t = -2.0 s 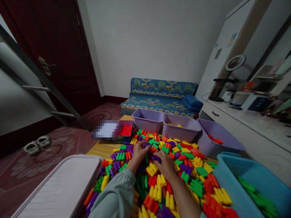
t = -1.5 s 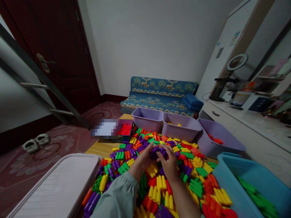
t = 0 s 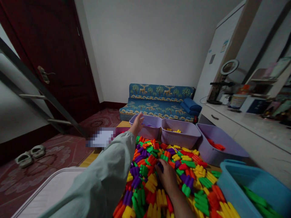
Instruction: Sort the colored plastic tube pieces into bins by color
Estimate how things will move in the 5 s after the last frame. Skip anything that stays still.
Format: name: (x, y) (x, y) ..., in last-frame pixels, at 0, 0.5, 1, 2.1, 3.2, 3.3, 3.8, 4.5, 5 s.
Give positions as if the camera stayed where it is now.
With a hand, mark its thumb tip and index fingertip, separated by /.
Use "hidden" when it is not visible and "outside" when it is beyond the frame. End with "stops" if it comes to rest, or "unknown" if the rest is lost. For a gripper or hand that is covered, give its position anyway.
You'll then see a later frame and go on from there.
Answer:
bunch of purple tube pieces: hidden hidden (143, 154) (143, 159) (146, 161) (145, 160) (144, 159) (143, 160) (145, 125)
left hand: (142, 114)/(144, 115) (147, 163)/(148, 154) (140, 156)/(143, 152) (150, 159)/(148, 159) (152, 162)/(151, 160) (151, 160)/(150, 159) (146, 159)/(147, 156) (143, 155)/(145, 154) (140, 120)/(144, 121)
right hand: (158, 165)/(156, 161) (157, 165)/(156, 160) (158, 167)/(156, 160) (158, 167)/(161, 160) (155, 169)/(154, 162) (156, 167)/(155, 163) (155, 168)/(154, 165) stops

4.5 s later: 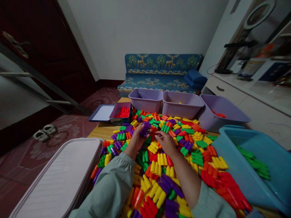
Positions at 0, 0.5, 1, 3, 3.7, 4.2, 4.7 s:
bunch of purple tube pieces: (145, 129) (145, 97) hidden hidden hidden hidden hidden
left hand: (145, 125)/(147, 124) (140, 91)/(144, 93) (141, 88)/(146, 93) (153, 137)/(156, 132) (157, 136)/(158, 131) (157, 137)/(157, 134) (158, 141)/(158, 136)

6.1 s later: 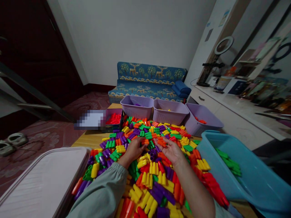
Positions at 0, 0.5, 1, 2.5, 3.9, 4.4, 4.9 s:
bunch of orange tube pieces: (161, 143) (199, 115) hidden hidden hidden hidden hidden
left hand: (147, 144)/(146, 139) (147, 146)/(147, 140) (147, 145)/(147, 139) (147, 143)/(145, 135) (142, 138)/(141, 135) stops
right hand: (163, 139)/(164, 137) (199, 113)/(200, 110) (213, 106)/(207, 106) (154, 140)/(153, 134) (155, 137)/(151, 137) (152, 142)/(151, 139) (150, 143)/(149, 139)

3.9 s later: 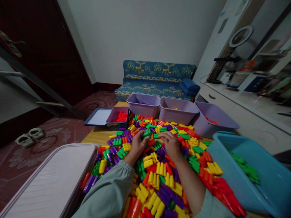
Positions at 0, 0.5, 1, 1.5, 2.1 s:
bunch of green tube pieces: (156, 137) (157, 137) (158, 140) (154, 140) (234, 138)
left hand: (149, 137)/(147, 134) (147, 137)/(148, 133) (147, 137)/(147, 132) (152, 138)/(155, 135) (151, 138)/(154, 137)
right hand: (162, 137)/(157, 137) (159, 141)/(158, 138) (156, 142)/(156, 138) (153, 144)/(152, 140) (241, 140)/(233, 136)

